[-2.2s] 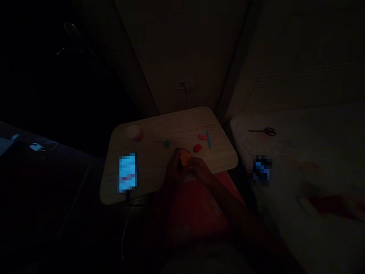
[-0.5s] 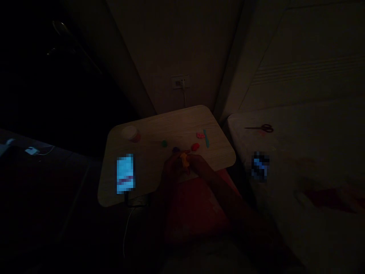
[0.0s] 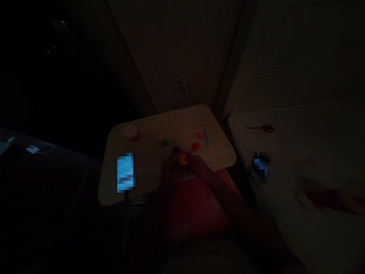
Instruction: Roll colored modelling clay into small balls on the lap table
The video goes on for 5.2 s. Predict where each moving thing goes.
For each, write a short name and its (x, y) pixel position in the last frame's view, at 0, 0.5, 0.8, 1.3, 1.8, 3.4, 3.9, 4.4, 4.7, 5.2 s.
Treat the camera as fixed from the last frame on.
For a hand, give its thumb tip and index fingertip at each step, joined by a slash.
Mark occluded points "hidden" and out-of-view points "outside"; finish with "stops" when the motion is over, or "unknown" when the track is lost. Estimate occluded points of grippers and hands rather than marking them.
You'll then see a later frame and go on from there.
right hand: (184, 157)/(184, 171) (185, 159)/(183, 170) (180, 161)/(182, 171) (184, 158)/(186, 169) (185, 158)/(185, 172) (189, 154)/(183, 163) (183, 158)/(183, 167) (181, 161)/(179, 165) (184, 159)/(182, 163) (185, 159)/(184, 164)

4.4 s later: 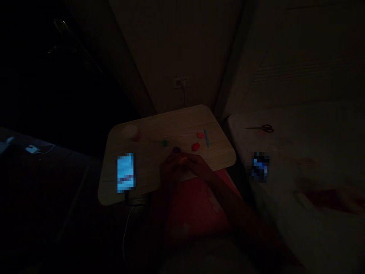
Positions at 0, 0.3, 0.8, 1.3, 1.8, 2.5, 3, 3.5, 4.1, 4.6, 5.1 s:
left hand: (185, 161)/(187, 157) (187, 162)/(189, 154) (189, 166)/(190, 153) (185, 161)/(187, 153) (188, 164)/(189, 156) (184, 161)/(189, 155) (188, 163)/(190, 151) (191, 169)/(192, 154) (189, 166)/(190, 154) (184, 160)/(187, 158) (187, 160)/(188, 154)
right hand: (181, 161)/(179, 165) (184, 159)/(182, 163) (185, 159)/(184, 164) (185, 155)/(182, 163) (186, 156)/(183, 166) (182, 157)/(181, 165) (182, 160)/(182, 165) (187, 160)/(186, 168) (187, 159)/(183, 167) (186, 159)/(182, 169) (183, 159)/(179, 161)

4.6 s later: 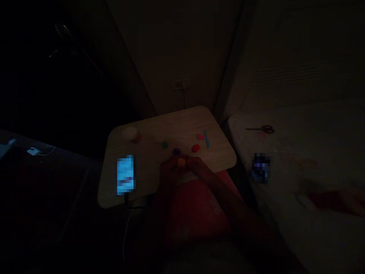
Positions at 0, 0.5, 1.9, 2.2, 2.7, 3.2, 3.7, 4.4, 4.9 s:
left hand: (185, 162)/(187, 160) (187, 162)/(188, 155) (188, 166)/(187, 158) (184, 163)/(185, 160) (190, 166)/(185, 158) (186, 164)/(188, 161) (190, 166)/(191, 154) (192, 170)/(192, 158) (187, 164)/(186, 159)
right hand: (187, 160)/(183, 170) (183, 161)/(179, 162) (186, 158)/(182, 169) (184, 158)/(182, 173) (184, 159)/(182, 166) (184, 160)/(184, 172) (182, 163)/(182, 167) (187, 161)/(185, 171) (184, 161)/(185, 169)

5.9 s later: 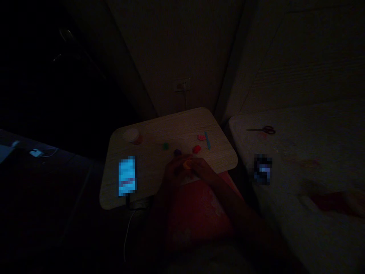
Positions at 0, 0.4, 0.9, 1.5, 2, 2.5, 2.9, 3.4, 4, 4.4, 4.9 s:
orange modelling clay: (186, 164) (184, 167) (184, 162) (167, 156) (167, 158) stops
red modelling clay: (196, 149) (196, 149) (196, 149) (196, 150) (195, 151) (191, 162) (189, 162) stops
left hand: (192, 170)/(193, 158) (190, 168)/(190, 164) (186, 165)/(187, 158) (170, 159)/(169, 150) (178, 163)/(178, 152) (190, 165)/(192, 158) (188, 164)/(189, 159) (187, 166)/(189, 163) (191, 168)/(192, 156) (187, 163)/(192, 159) (187, 167)/(190, 152)
right hand: (187, 161)/(187, 173) (187, 161)/(185, 175) (184, 164)/(181, 165) (196, 152)/(196, 147) (193, 153)/(191, 154) (191, 162)/(191, 172) (193, 159)/(188, 172) (185, 162)/(187, 171) (186, 164)/(188, 172) (189, 163)/(189, 173) (187, 162)/(189, 172)

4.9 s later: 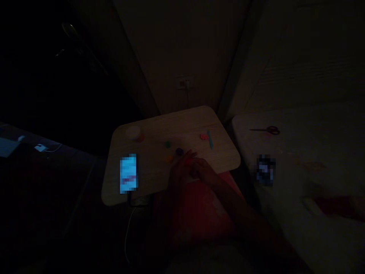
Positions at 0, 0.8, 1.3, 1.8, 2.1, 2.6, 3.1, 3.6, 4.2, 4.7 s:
left hand: (189, 166)/(193, 151) (190, 162)/(198, 161) (193, 166)/(199, 157) (191, 171)/(194, 158) (189, 174)/(197, 162) (189, 171)/(194, 163) (189, 165)/(196, 161) (191, 166)/(193, 153) (188, 168)/(188, 151) (189, 170)/(191, 161)

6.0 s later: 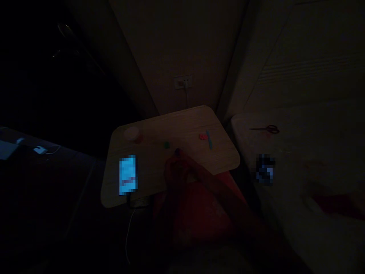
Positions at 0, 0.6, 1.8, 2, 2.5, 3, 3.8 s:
red modelling clay: hidden (181, 158) (185, 163) (184, 164) (186, 163) (187, 164) (189, 162)
left hand: (188, 165)/(179, 160) (183, 161)/(176, 156) (187, 164)/(191, 161) (184, 162)/(188, 165) (187, 164)/(191, 158) (190, 165)/(192, 160) (190, 167)/(194, 157)
right hand: (196, 170)/(179, 154) (197, 161)/(186, 147) (189, 163)/(187, 169) (189, 166)/(185, 169) (187, 162)/(186, 166) (189, 163)/(187, 169) (189, 163)/(188, 169)

